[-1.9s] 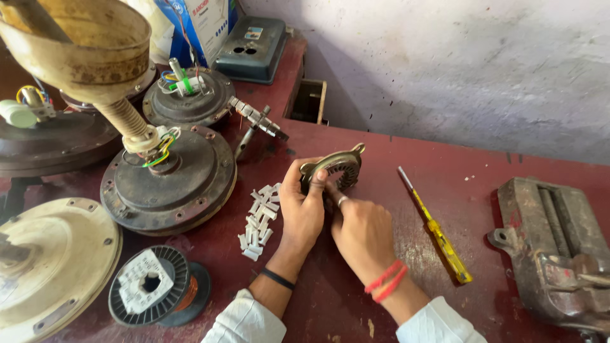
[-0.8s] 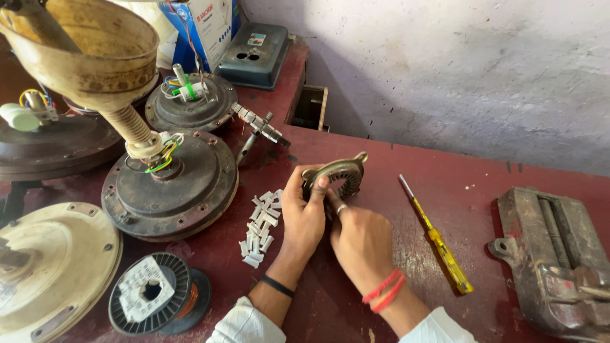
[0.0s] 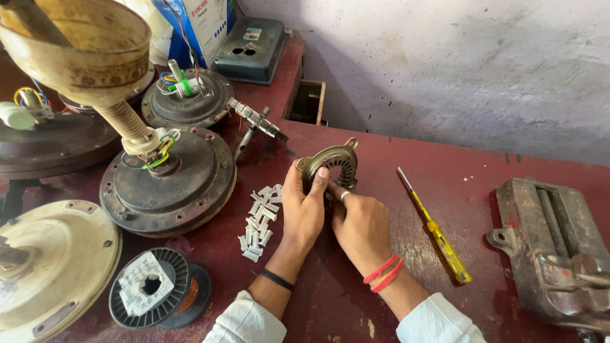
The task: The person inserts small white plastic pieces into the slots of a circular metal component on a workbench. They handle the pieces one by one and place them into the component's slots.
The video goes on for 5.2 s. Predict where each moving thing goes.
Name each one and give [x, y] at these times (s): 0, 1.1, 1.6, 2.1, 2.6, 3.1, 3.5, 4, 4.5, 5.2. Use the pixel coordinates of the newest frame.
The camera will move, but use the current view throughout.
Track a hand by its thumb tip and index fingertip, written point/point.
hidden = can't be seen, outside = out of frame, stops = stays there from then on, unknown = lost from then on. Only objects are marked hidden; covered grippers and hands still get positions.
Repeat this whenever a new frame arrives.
round slotted metal stator: [332, 169] [341, 164] [342, 167] [368, 189] [366, 214] [369, 188] [361, 216] [361, 216] [360, 217] [367, 215]
small dark folded sandpaper piece: [331, 191] [339, 187] [350, 182] [417, 155] [411, 175] [416, 150] [405, 209] [384, 237] hidden hidden
left hand: [326, 166]/[323, 169] [336, 170]/[329, 155] [341, 174]/[333, 155] [354, 218]/[364, 187] [359, 263]/[377, 217] [399, 225]/[348, 138] [383, 256]/[348, 163] [378, 255]/[352, 166] [361, 251]/[345, 168] [361, 255]/[348, 166]
right hand: [341, 207]/[329, 185] [344, 191]/[338, 179] [362, 181]/[357, 173] [422, 163]/[417, 152] [421, 178]/[414, 170] [431, 154]/[418, 149] [419, 215]/[409, 198] [413, 252]/[385, 225] [397, 258]/[380, 238] [430, 242]/[409, 226]

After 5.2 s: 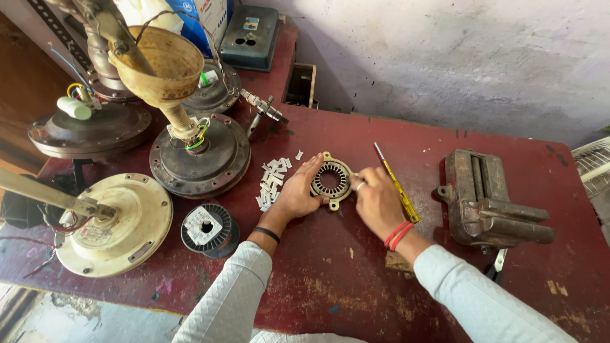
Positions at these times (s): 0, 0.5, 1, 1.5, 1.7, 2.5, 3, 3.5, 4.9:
right hand: [361, 192]/[351, 185] [356, 192]/[345, 187] [354, 196]/[342, 190] [352, 200]/[340, 192] [349, 203]/[337, 192] [349, 199]/[337, 192] stops

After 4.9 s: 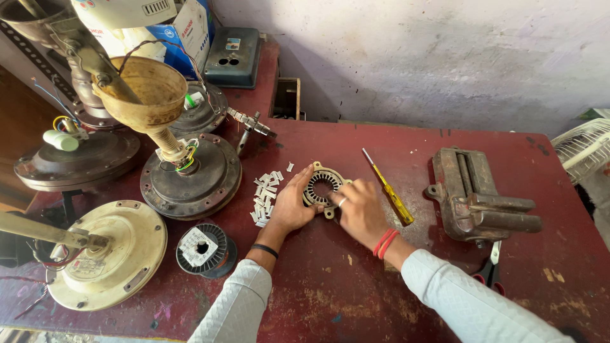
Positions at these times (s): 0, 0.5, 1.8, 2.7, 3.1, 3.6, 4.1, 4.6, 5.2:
left hand: [324, 208]/[311, 163] [327, 206]/[313, 162] [325, 207]/[310, 162] [337, 212]/[322, 166] [331, 213]/[312, 167] stops
right hand: [346, 203]/[334, 197] [346, 202]/[336, 194] [349, 197]/[338, 191] [351, 187]/[350, 180] [348, 201]/[336, 195] stops

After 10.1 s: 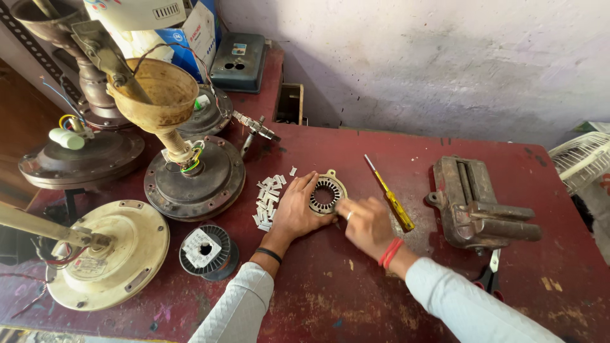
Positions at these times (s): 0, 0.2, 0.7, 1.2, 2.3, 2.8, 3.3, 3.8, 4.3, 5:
round slotted metal stator: [324, 195] [325, 194] [325, 195] [325, 195] [329, 195] [330, 188] [330, 190] [328, 180] stops
small dark folded sandpaper piece: hidden hidden hidden [351, 193] [346, 199] [353, 192] [349, 190] [344, 183] [349, 190] [349, 182]
left hand: [334, 219]/[315, 172] [331, 218]/[316, 171] [334, 219]/[315, 173] [335, 217]/[318, 169] [341, 217]/[321, 174] [343, 218]/[321, 171] [340, 211]/[328, 167] [338, 203]/[323, 163] [338, 204]/[321, 164] [340, 209]/[322, 166]
right hand: [353, 209]/[340, 206] [347, 210]/[336, 208] [350, 203]/[339, 200] [358, 194]/[354, 189] [345, 200]/[343, 193] [345, 194]/[349, 188] [339, 188]/[346, 184] [338, 184]/[343, 182] [339, 186]/[346, 185] [341, 184]/[347, 185]

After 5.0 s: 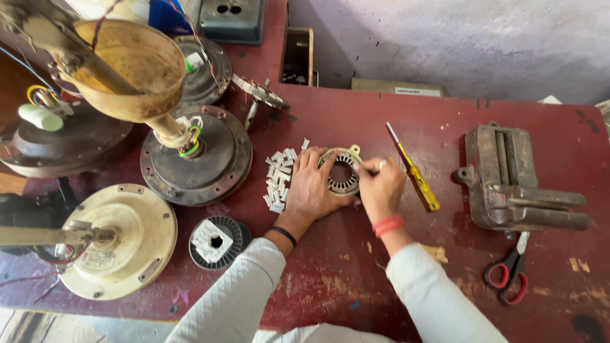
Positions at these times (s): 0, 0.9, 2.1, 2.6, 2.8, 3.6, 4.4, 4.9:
small dark folded sandpaper piece: [363, 170] [363, 177] [361, 185] [362, 170] [363, 179] [362, 172] [362, 187] [366, 171]

